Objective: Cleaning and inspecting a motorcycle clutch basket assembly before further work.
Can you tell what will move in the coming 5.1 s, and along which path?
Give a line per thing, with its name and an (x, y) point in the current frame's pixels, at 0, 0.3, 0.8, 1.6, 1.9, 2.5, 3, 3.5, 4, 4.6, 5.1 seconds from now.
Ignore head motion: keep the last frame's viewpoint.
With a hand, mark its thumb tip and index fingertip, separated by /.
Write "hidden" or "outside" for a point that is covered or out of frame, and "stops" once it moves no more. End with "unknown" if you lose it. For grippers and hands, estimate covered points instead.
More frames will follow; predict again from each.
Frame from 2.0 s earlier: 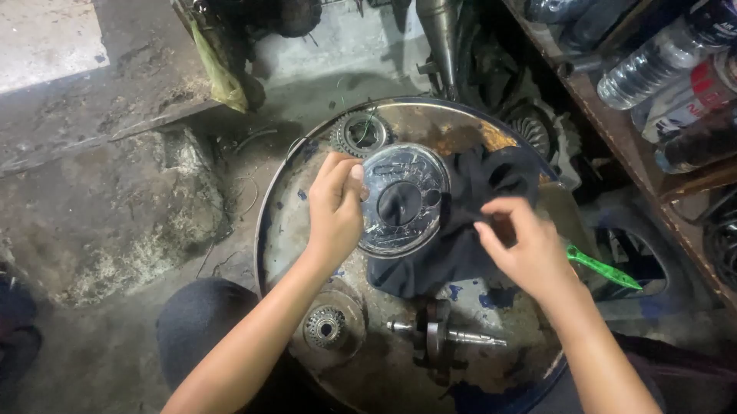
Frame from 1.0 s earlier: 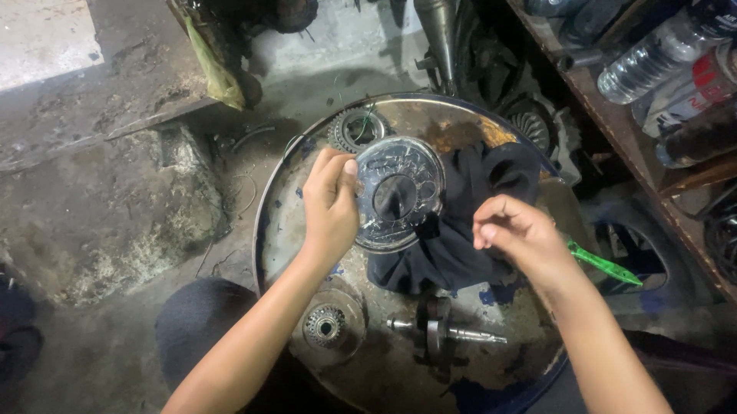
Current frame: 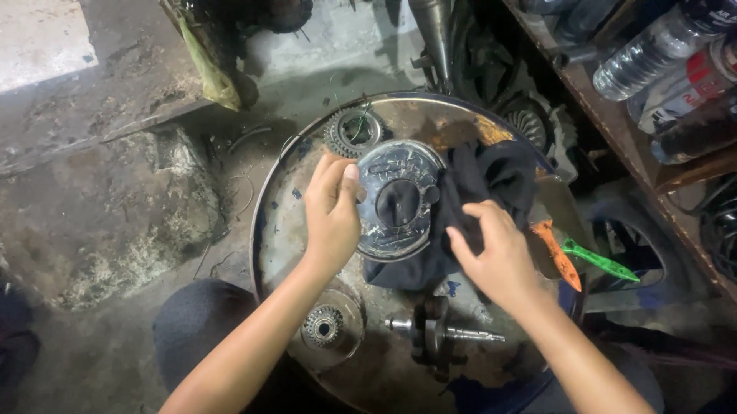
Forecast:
round metal plate with center hole: (397, 201) (395, 201) (399, 199) (399, 201) (399, 205) (396, 204) (400, 203) (399, 202) (411, 213) (412, 228) (403, 210)
dark cleaning cloth: (466, 207) (470, 200) (473, 200) (470, 199) (471, 200) (469, 200) (469, 199) (470, 199) (477, 194) (476, 192) (472, 197)
left hand: (348, 164)/(367, 175) (345, 167)/(363, 174) (349, 168)/(369, 183) (354, 170)/(372, 185) (356, 170)/(375, 181) (350, 169)/(372, 179) (355, 169)/(376, 178) (351, 167)/(370, 173) (369, 183)/(386, 194) (384, 192)/(398, 208) (362, 179)/(379, 189)
right hand: (451, 232)/(464, 210) (440, 248)/(435, 238) (424, 261)/(429, 261) (440, 248)/(449, 245) (419, 274)/(429, 277) (430, 254)/(437, 258) (443, 240)/(449, 236) (446, 242)/(451, 247) (461, 228)/(457, 207) (457, 226)/(454, 209) (444, 243)/(442, 233)

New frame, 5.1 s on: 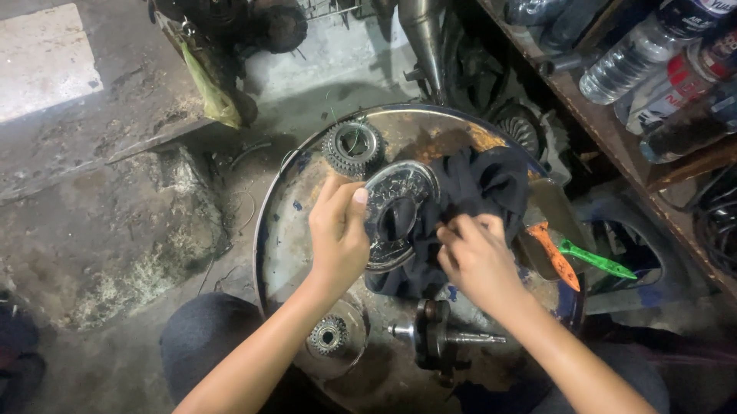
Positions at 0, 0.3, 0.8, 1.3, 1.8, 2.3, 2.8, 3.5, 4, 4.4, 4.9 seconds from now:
round metal plate with center hole: (398, 216) (395, 213) (399, 209) (392, 208) (395, 218) (394, 215) (400, 210) (404, 206) (403, 214) (414, 224) (412, 223)
left hand: (358, 188)/(375, 197) (352, 184)/(370, 197) (352, 180)/(369, 193) (338, 174)/(356, 190) (345, 183)/(362, 203) (350, 183)/(365, 204) (353, 182)/(367, 206) (355, 178)/(367, 207) (358, 180)/(365, 212) (377, 193)/(379, 224) (374, 189)/(384, 215)
right hand: (442, 247)/(440, 237) (432, 263)/(433, 259) (427, 271)/(429, 274) (441, 255)/(434, 248) (452, 235)/(440, 224) (439, 249)/(440, 250) (418, 284)/(426, 287) (450, 254)/(446, 253) (432, 283)/(433, 286) (419, 300)/(425, 303) (446, 286)/(456, 289)

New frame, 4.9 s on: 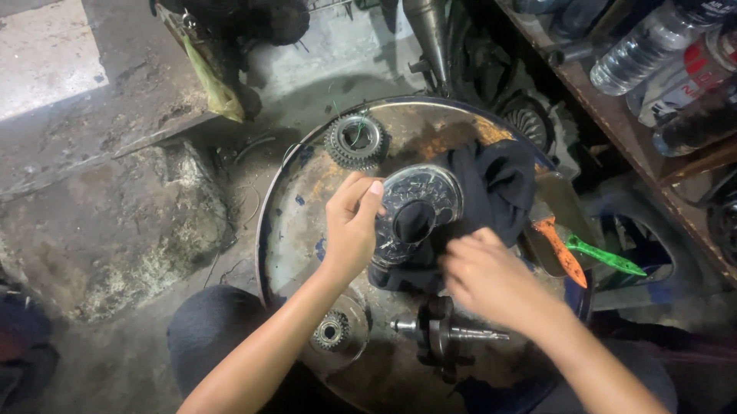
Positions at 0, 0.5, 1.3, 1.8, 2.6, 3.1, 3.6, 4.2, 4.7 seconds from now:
round metal plate with center hole: (415, 219) (408, 219) (405, 246) (392, 214) (392, 223) (388, 213) (399, 218) (398, 216) (410, 238)
dark cleaning cloth: (481, 205) (473, 203) (469, 192) (472, 197) (472, 195) (470, 200) (473, 196) (473, 196) (469, 188)
left hand: (376, 184)/(386, 210) (371, 178)/(384, 199) (389, 195)/(389, 218) (349, 166)/(361, 186) (359, 174)/(362, 202) (343, 168)/(358, 187) (363, 176)/(372, 202) (360, 173)/(366, 205) (390, 196)/(385, 224)
right hand: (450, 282)/(460, 285) (500, 215)/(499, 202) (484, 210)/(481, 197) (442, 239)/(443, 235) (437, 246)/(438, 225) (431, 253)/(434, 247) (442, 250)/(446, 242) (435, 257)/(440, 253) (469, 233)/(478, 231)

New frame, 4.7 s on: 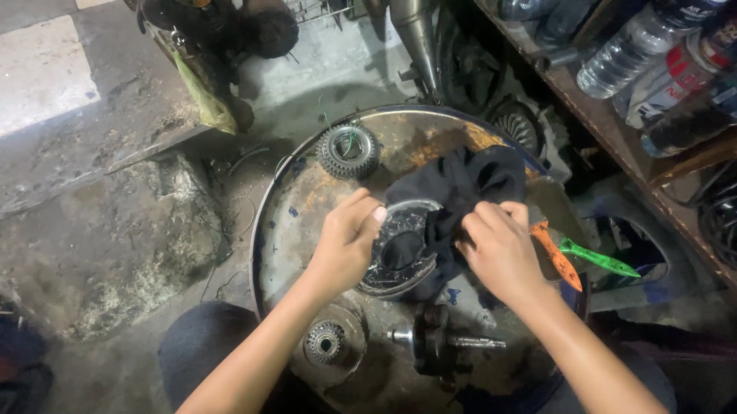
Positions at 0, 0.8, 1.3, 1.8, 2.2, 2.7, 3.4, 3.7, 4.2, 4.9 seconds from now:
round metal plate with center hole: (402, 248) (404, 251) (406, 247) (402, 243) stops
dark cleaning cloth: (461, 195) (450, 200) (453, 202) (461, 206) (462, 208) (461, 211) (455, 208) (451, 210) (464, 201) (453, 207)
left hand: (380, 208)/(377, 235) (385, 210)/(393, 234) (385, 209)/(394, 229) (372, 197)/(369, 227) (367, 193)/(370, 222) (371, 192)/(374, 223) (370, 192)/(371, 224) (372, 194)/(372, 227) stops
right hand: (462, 240)/(471, 238) (457, 259)/(457, 188) (458, 255)/(472, 175) (442, 252)/(477, 172) (449, 251)/(484, 164) (438, 258)/(478, 168) (430, 262)/(466, 175) (422, 270)/(450, 185) (414, 280)/(441, 194) (420, 273)/(452, 185)

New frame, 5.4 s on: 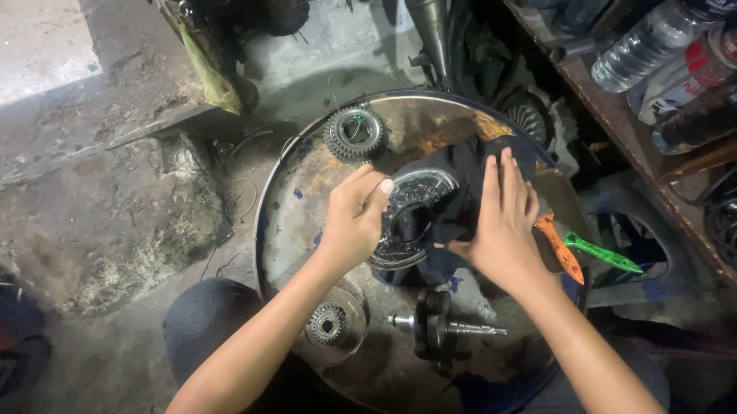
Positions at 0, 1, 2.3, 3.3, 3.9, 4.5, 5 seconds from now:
round metal plate with center hole: (411, 220) (406, 218) (414, 220) (400, 214) (402, 211) (401, 208) (408, 212)
left hand: (384, 179)/(387, 208) (373, 172)/(377, 204) (377, 180)/(387, 206) (363, 171)/(372, 197) (356, 171)/(371, 192) (354, 170)/(370, 181) (361, 175)/(377, 190)
right hand: (449, 246)/(488, 158) (434, 267)/(463, 169) (434, 264)/(465, 168) (452, 227)/(455, 198) (434, 250)/(428, 238) (435, 242)/(443, 238) (437, 244)/(444, 248)

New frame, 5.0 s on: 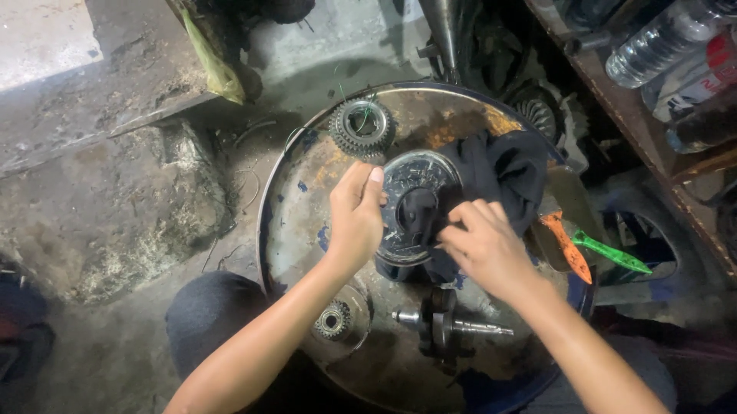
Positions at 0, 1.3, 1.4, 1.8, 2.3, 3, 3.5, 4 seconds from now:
round metal plate with center hole: (416, 208) (420, 208) (421, 207) (420, 207) (421, 205) (432, 209) stops
left hand: (368, 169)/(385, 185) (373, 166)/(386, 188) (373, 167)/(386, 187) (372, 168)/(389, 189) (375, 171)/(393, 189) (389, 179)/(406, 200) (390, 179)/(408, 199) (389, 179)/(402, 205)
right hand: (444, 241)/(452, 245) (436, 245)/(441, 249) (439, 245)/(445, 244) (442, 240)/(453, 221) (453, 233)/(475, 203) (428, 248)/(457, 218) (420, 248)/(450, 217) (430, 248)/(460, 214)

